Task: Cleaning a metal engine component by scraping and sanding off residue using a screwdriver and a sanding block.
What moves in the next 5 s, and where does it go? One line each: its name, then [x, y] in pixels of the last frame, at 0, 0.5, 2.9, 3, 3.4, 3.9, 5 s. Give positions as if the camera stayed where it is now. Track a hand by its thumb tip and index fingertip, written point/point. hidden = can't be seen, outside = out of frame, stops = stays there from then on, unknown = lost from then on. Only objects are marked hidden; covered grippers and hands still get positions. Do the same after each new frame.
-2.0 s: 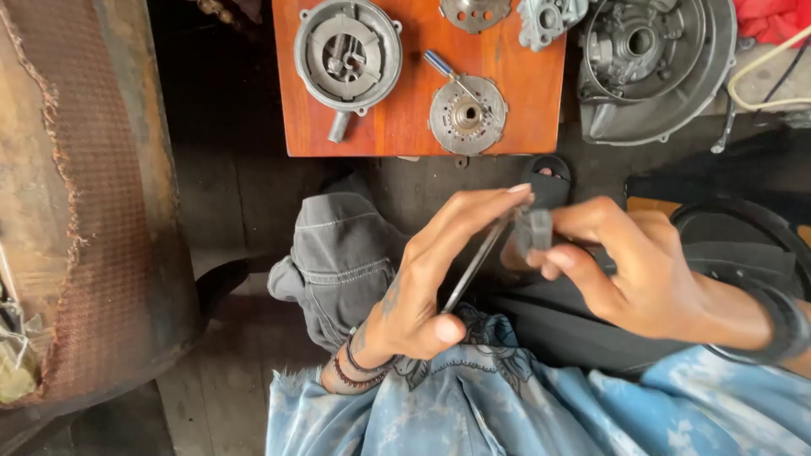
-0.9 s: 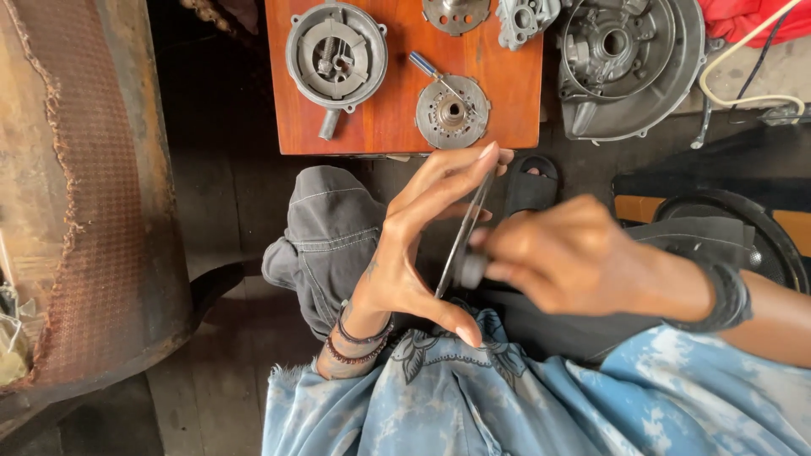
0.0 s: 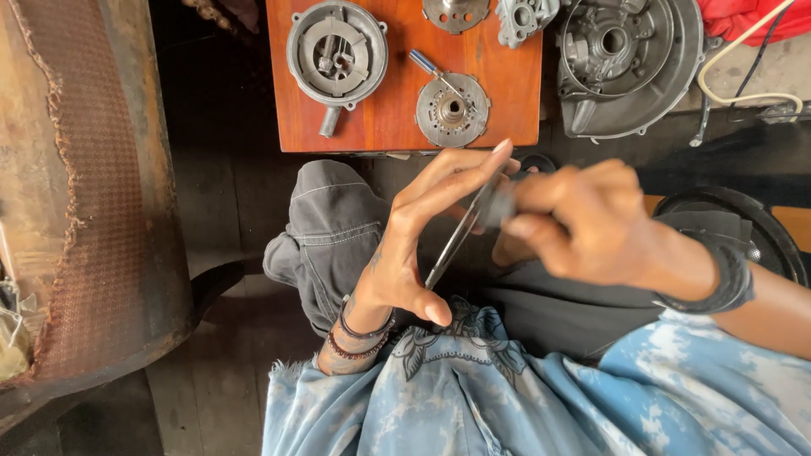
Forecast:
flat metal ring plate with tabs: [460, 233] [464, 234] [430, 201] [431, 186] [482, 197] [514, 227] [412, 333]
small black cleaning brush: [501, 206] [466, 272] hidden outside [523, 154] [564, 176] [452, 345]
left hand: [440, 322]/[500, 156] [456, 301]/[504, 161] [410, 250]/[473, 153] [451, 258]/[445, 123] [480, 288]/[493, 127] [522, 313]/[527, 154] [422, 449]/[429, 233]
right hand: [517, 215]/[516, 198] [480, 272]/[479, 244] unknown

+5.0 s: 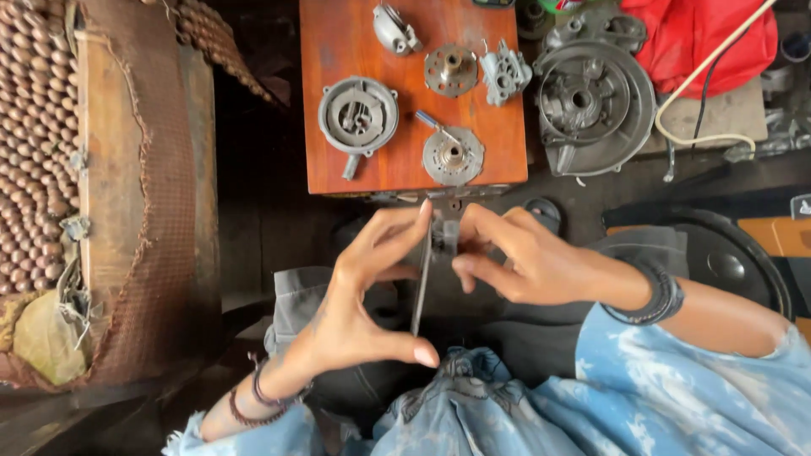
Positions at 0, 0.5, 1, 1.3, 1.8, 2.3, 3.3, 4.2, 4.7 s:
flat metal ring plate with tabs: [423, 276] [407, 265] [420, 268] [435, 278] [484, 261] [467, 235] [484, 244] [495, 255] [490, 251]
small black cleaning brush: [449, 237] [455, 137] [475, 129] stops
blue-handled screwdriver: [438, 128] [438, 128] [434, 127] [436, 107] [747, 232] [654, 259] [622, 257] [634, 263] [612, 273]
left hand: [434, 359]/[433, 208] [364, 247]/[443, 202] [384, 256]/[453, 206] [408, 279]/[471, 210] [462, 256]/[510, 179] [438, 272]/[482, 177] [488, 280]/[509, 197] [508, 298]/[518, 204] [501, 295]/[513, 208]
right hand: [455, 263]/[467, 256] [489, 121]/[478, 118] [443, 138]/[454, 133] [449, 118]/[456, 121] [733, 183]/[753, 152] [561, 220]/[562, 212] [544, 223]/[554, 220] [557, 223]/[568, 226] [541, 231]/[550, 228]

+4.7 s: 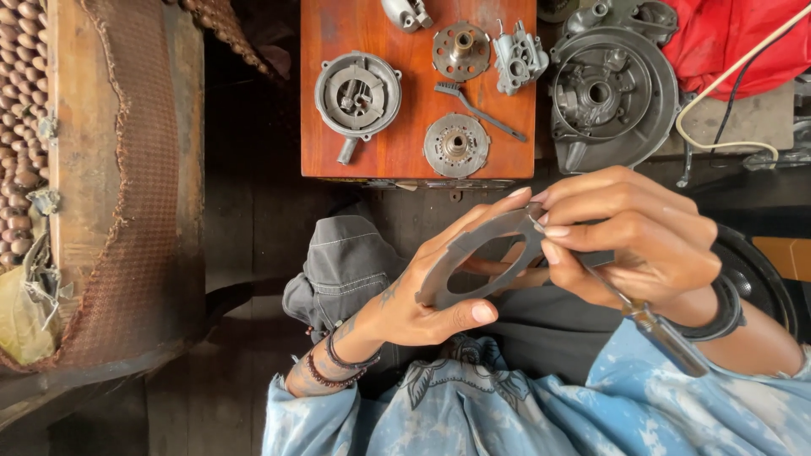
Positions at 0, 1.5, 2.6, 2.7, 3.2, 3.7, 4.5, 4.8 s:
blue-handled screwdriver: [626, 303] [640, 302] stops
left hand: [493, 311]/[516, 210] [500, 316]/[522, 210] [501, 292]/[524, 209] [502, 292]/[525, 206] [502, 300]/[519, 209] [497, 299]/[515, 209] stops

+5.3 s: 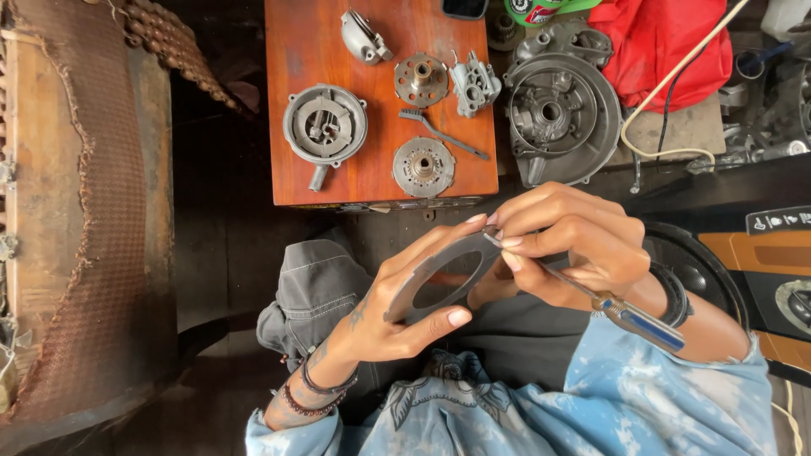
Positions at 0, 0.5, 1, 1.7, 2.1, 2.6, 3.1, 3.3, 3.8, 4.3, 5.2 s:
left hand: [466, 310]/[476, 226] [457, 321]/[472, 228] [451, 313]/[474, 229] [454, 321]/[471, 231] [454, 324]/[468, 231] [454, 324]/[474, 233] [455, 317]/[471, 231] [455, 320]/[471, 231] [456, 318]/[469, 231] [459, 321]/[471, 229] [461, 323]/[473, 228]
right hand: [512, 258]/[517, 251] [507, 271]/[514, 260] [507, 274]/[511, 260] [511, 273]/[518, 259] [505, 261]/[519, 257] [509, 277]/[516, 263] [507, 261]/[516, 254] [505, 262]/[519, 256] [503, 265]/[510, 258] [507, 261]/[520, 254] [502, 259]/[514, 256]

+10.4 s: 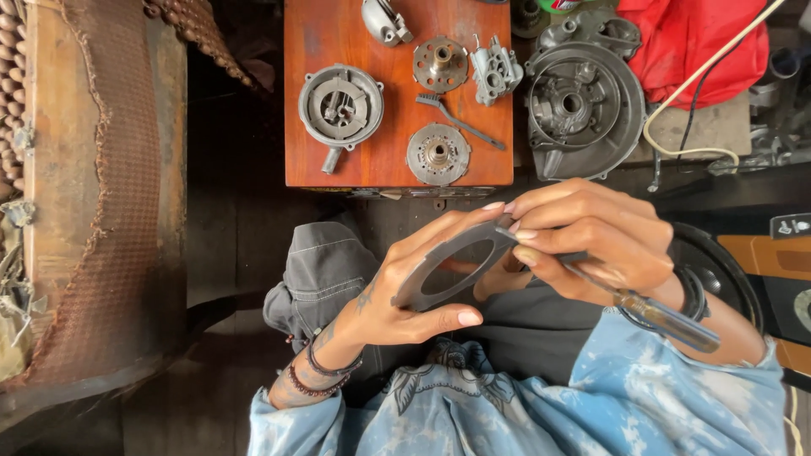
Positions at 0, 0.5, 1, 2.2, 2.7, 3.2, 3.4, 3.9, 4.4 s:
flat metal ring plate with tabs: [454, 265] [454, 266] [454, 268] [476, 273] [447, 209] [410, 214] [399, 215] [398, 216] [491, 288]
small black cleaning brush: [457, 123] [457, 123] [457, 123] [457, 123] [457, 123] [457, 123] [457, 123] [453, 116] [628, 178]
blue-handled screwdriver: hidden hidden hidden hidden [533, 223] [491, 141] [460, 136] [448, 140] [448, 140]
left hand: [479, 314]/[490, 213] [481, 318]/[489, 215] [479, 322]/[491, 213] [475, 304]/[494, 227] [414, 182]/[443, 141] [377, 190]/[406, 151] [363, 191]/[397, 168] [357, 195]/[390, 172] [403, 272]/[501, 221]
right hand: [520, 250]/[526, 241] [515, 252]/[526, 247] [524, 255]/[530, 246] [551, 202]/[556, 214] [512, 239]/[522, 235] [493, 159]/[518, 155] [466, 160]/[492, 156] [480, 131]/[485, 126] [659, 233]/[640, 114]

